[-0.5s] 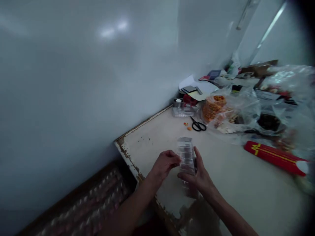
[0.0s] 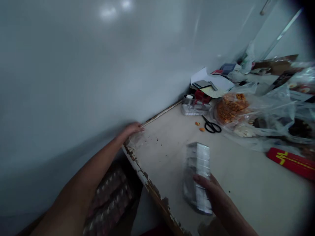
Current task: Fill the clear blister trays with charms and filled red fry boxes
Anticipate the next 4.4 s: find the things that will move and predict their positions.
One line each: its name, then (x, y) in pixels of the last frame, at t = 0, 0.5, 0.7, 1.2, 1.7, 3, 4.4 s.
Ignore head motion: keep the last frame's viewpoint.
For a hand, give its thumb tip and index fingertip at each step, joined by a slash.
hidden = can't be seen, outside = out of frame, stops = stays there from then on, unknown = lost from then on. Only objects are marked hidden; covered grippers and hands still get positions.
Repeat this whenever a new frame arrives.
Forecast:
stack of clear blister trays: (198, 177) (187, 161) (210, 169) (208, 180) (240, 210) outside hidden
left hand: (149, 128)/(142, 126) (183, 148)/(177, 153) (171, 137)/(164, 143) (212, 172)/(203, 175) (194, 168)/(185, 159) (279, 233)/(257, 234) unknown
right hand: (196, 174)/(192, 167) (178, 164)/(193, 147) (204, 163)/(203, 158) (195, 185)/(214, 164) (231, 203)/(234, 187) outside outside

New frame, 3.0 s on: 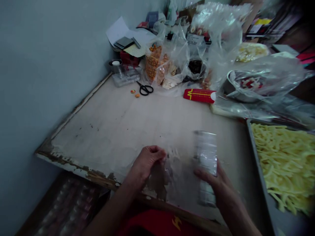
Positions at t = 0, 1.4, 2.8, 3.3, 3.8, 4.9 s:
stack of clear blister trays: (207, 167) (238, 192) hidden (277, 161) (309, 192) (238, 116)
clear blister tray: (172, 169) (160, 169) stops
clear blister tray: hidden hidden (194, 190) (208, 198) stops
left hand: (170, 150)/(164, 158) (255, 194)/(235, 191) (199, 211)/(205, 190) (274, 146)/(262, 136) outside/(274, 163) (208, 104)/(196, 111)
right hand: (196, 166)/(201, 152) (225, 201)/(235, 167) unknown

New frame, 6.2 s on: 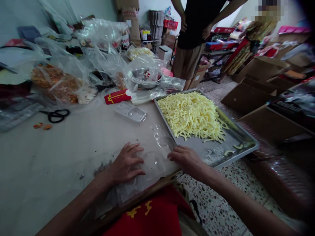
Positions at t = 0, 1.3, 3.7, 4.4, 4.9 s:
stack of clear blister trays: (131, 113) (94, 132) (34, 134) (51, 132) (58, 132)
left hand: (144, 173)/(143, 165) (24, 159)/(40, 154) outside (35, 127)/(33, 129) (19, 136)/(17, 142)
right hand: (172, 159)/(169, 161) (85, 138)/(83, 114) (15, 140)/(33, 127) (40, 142)/(58, 119) unknown

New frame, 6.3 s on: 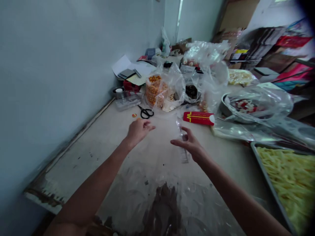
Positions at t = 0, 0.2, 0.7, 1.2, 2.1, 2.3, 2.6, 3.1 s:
stack of clear blister trays: (183, 140) (186, 140) (203, 145) (200, 149) hidden hidden hidden hidden
left hand: (157, 130)/(153, 127) (185, 132)/(180, 132) (176, 129)/(170, 131) (203, 140)/(193, 142) (184, 168)/(186, 148) (175, 167)/(177, 148) (166, 158)/(167, 148) (167, 154)/(166, 146)
right hand: (171, 141)/(178, 129) (175, 144)/(187, 129) (196, 141)/(196, 135) (190, 148)/(194, 135) (216, 155)/(225, 148) (204, 154)/(216, 145) (199, 151)/(206, 145) (195, 157)/(202, 149)

